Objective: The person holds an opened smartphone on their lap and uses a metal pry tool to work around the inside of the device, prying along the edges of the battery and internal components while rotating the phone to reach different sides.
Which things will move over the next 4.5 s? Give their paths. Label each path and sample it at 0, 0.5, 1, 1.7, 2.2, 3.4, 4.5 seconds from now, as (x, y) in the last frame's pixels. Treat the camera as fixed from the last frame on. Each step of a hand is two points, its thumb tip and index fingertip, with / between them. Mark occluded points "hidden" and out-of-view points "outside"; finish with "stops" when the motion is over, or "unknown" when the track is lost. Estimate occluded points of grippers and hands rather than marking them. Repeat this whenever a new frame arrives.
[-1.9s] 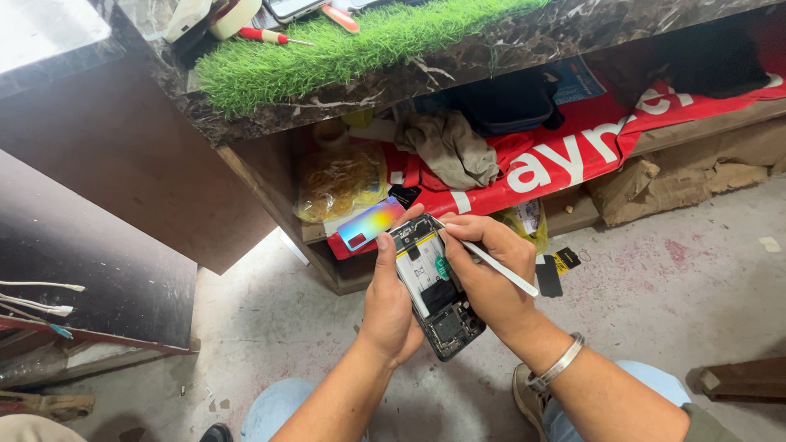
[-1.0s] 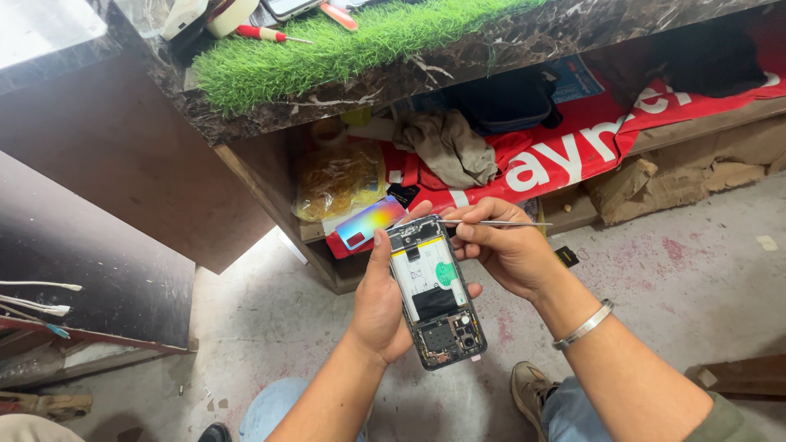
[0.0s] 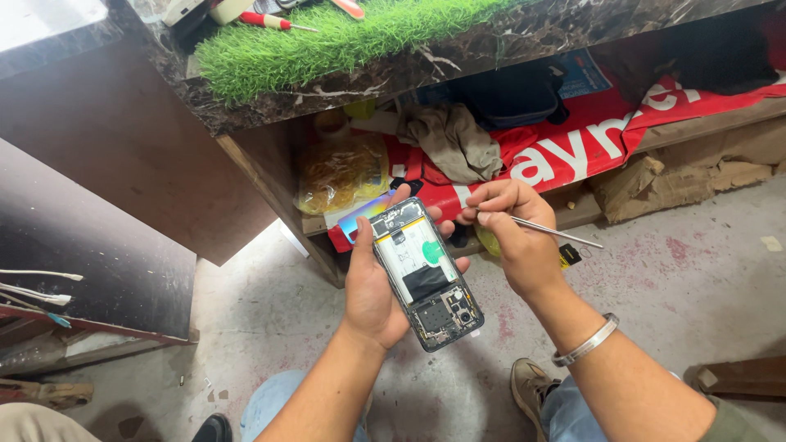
opened smartphone with exposed battery: (426, 274) (423, 268) (432, 274) (418, 264) (412, 260) (420, 268) (419, 268)
slim metal pry tool: (538, 227) (530, 225) (499, 250) (533, 250) (484, 254) (497, 238) (493, 235)
left hand: (357, 216)/(407, 187) (357, 218)/(401, 183) (367, 224)/(410, 193) (346, 218)/(392, 183) (336, 218)/(384, 180) (346, 216)/(394, 183) (352, 216)/(398, 185)
right hand: (485, 212)/(486, 208) (511, 188)/(468, 205) (441, 227)/(462, 227) (484, 204)/(455, 216) (439, 239)/(447, 234) (449, 233)/(464, 230) (449, 234)/(460, 231)

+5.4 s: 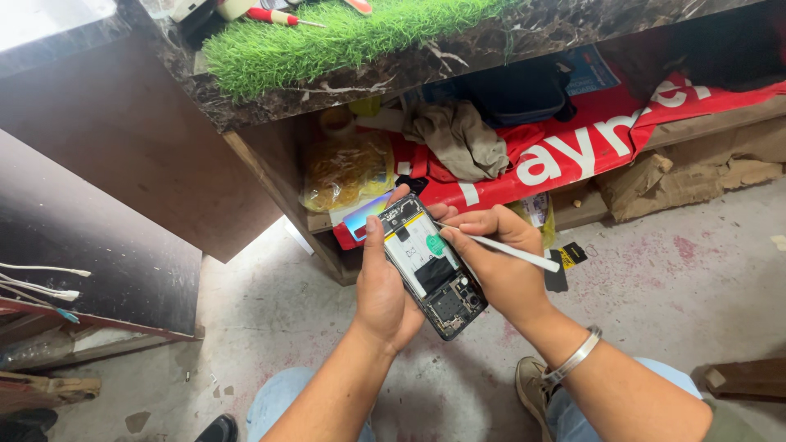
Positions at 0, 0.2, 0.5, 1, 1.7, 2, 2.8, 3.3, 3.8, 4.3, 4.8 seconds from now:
opened smartphone with exposed battery: (432, 268) (434, 270) (435, 267) (439, 273) (443, 276) (453, 284) (411, 256) (419, 262) (420, 264) stops
slim metal pry tool: (497, 246) (492, 251) (500, 247) (497, 246) (499, 258) (506, 250) (491, 261) (490, 255) (491, 249) stops
left hand: (366, 216)/(411, 187) (370, 218)/(414, 190) (365, 216)/(412, 185) (375, 219)/(420, 190) (384, 221)/(427, 193) (393, 224)/(440, 199) (332, 216)/(376, 173) (348, 219)/(394, 176) stops
right hand: (450, 234)/(464, 234) (449, 236)/(460, 235) (454, 234)/(468, 233) (452, 231)/(461, 227) (449, 225)/(472, 230) (461, 209)/(483, 223) (448, 242)/(452, 233) (445, 238)/(451, 231) stops

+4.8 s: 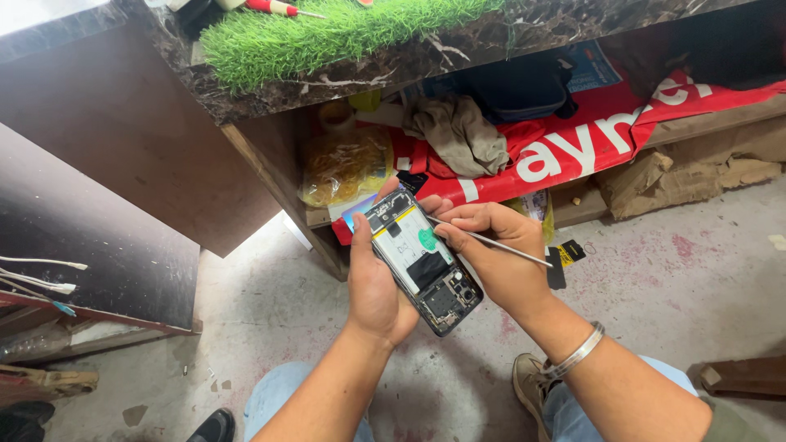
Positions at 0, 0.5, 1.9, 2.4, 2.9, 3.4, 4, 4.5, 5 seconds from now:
opened smartphone with exposed battery: (424, 262) (423, 260) (427, 266) (429, 267) (434, 271) (430, 267) (442, 275) (441, 275) (426, 264)
slim metal pry tool: (491, 242) (495, 243) (495, 244) (497, 238) (499, 238) (498, 246) (500, 243) (556, 212) (539, 219)
left hand: (351, 210)/(398, 174) (349, 209)/(397, 175) (358, 210)/(409, 181) (363, 210)/(412, 180) (373, 216)/(420, 187) (366, 211)/(414, 181) (381, 216)/(427, 188) (370, 211)/(421, 180) (350, 207)/(400, 175)
right hand: (445, 231)/(454, 228) (448, 233)/(451, 226) (450, 233)/(454, 233) (451, 229)/(456, 228) (455, 225)/(461, 224) (450, 230)/(455, 232) (454, 223)/(462, 224) (516, 183)/(523, 176) (540, 175)/(485, 203)

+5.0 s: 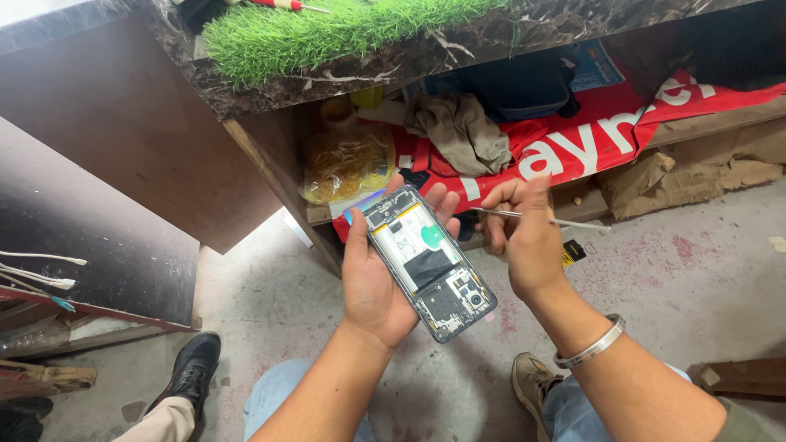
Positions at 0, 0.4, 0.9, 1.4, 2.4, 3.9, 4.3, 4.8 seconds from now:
opened smartphone with exposed battery: (429, 263) (421, 255) (451, 276) (445, 274) (445, 273) (435, 270) stops
slim metal pry tool: (542, 219) (499, 241) (500, 255) (500, 254) (503, 251) (516, 230) (516, 255) (502, 250)
left hand: (352, 204)/(403, 173) (342, 207)/(391, 170) (386, 220)/(431, 191) (379, 215)/(429, 185) (393, 217)/(435, 193) (377, 212)/(412, 184) (398, 227)/(408, 179) (398, 226)/(410, 176)
right hand: (544, 174)/(487, 202) (445, 234)/(465, 215) (453, 216)/(484, 227) (452, 229)/(474, 226) (456, 219)/(480, 226) (475, 212)/(493, 204) (471, 223)/(475, 209) (455, 229)/(463, 221)

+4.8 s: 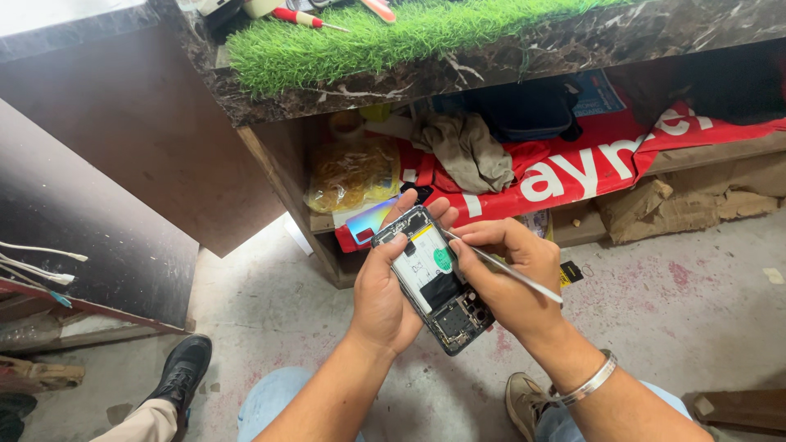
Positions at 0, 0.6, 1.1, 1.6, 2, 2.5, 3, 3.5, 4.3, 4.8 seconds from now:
opened smartphone with exposed battery: (432, 280) (433, 280) (439, 287) (442, 293) (445, 298) (442, 294) (443, 296) (443, 293) (449, 300) (443, 293)
slim metal pry tool: (502, 268) (505, 270) (506, 270) (503, 269) (507, 246) (514, 246) (511, 250) (517, 243) (518, 237) (517, 247)
left hand: (402, 238)/(415, 190) (401, 236)/(417, 193) (411, 241)/(428, 200) (416, 244)/(433, 205) (417, 249)/(441, 214) (413, 245)/(438, 205) (420, 248)/(442, 210) (413, 245)/(438, 205) (424, 254)/(451, 213) (421, 250)/(444, 207)
right hand: (457, 245)/(465, 237) (457, 247)/(464, 242) (457, 244)/(462, 240) (458, 242)/(467, 244) (462, 237)/(470, 234) (468, 234)/(479, 233) (463, 236)/(470, 233) (474, 232)/(485, 237) (478, 239)/(492, 232) (466, 237)/(476, 234)

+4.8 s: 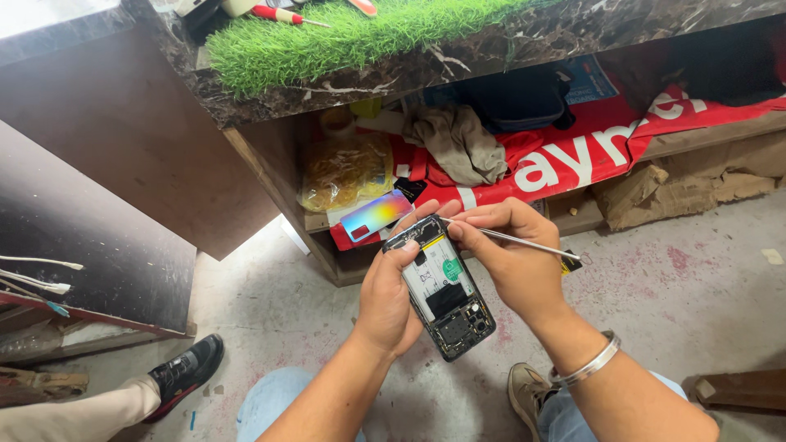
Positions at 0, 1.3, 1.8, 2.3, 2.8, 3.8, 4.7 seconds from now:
opened smartphone with exposed battery: (438, 287) (437, 291) (443, 298) (437, 296) (438, 306) (430, 295) (429, 284)
slim metal pry tool: (511, 238) (507, 240) (514, 218) (507, 255) (492, 268) (515, 235) (511, 254)
left hand: (414, 245)/(436, 201) (413, 248)/(438, 206) (420, 251)/(447, 214) (419, 247)/(441, 211) (422, 250)/(446, 227) (418, 248)/(434, 215) (404, 237)/(428, 196)
right hand: (459, 230)/(469, 227) (458, 231)/(463, 226) (473, 226)/(477, 223) (451, 237)/(466, 230) (447, 235)/(470, 246) (465, 225)/(481, 222) (465, 230)/(462, 213)

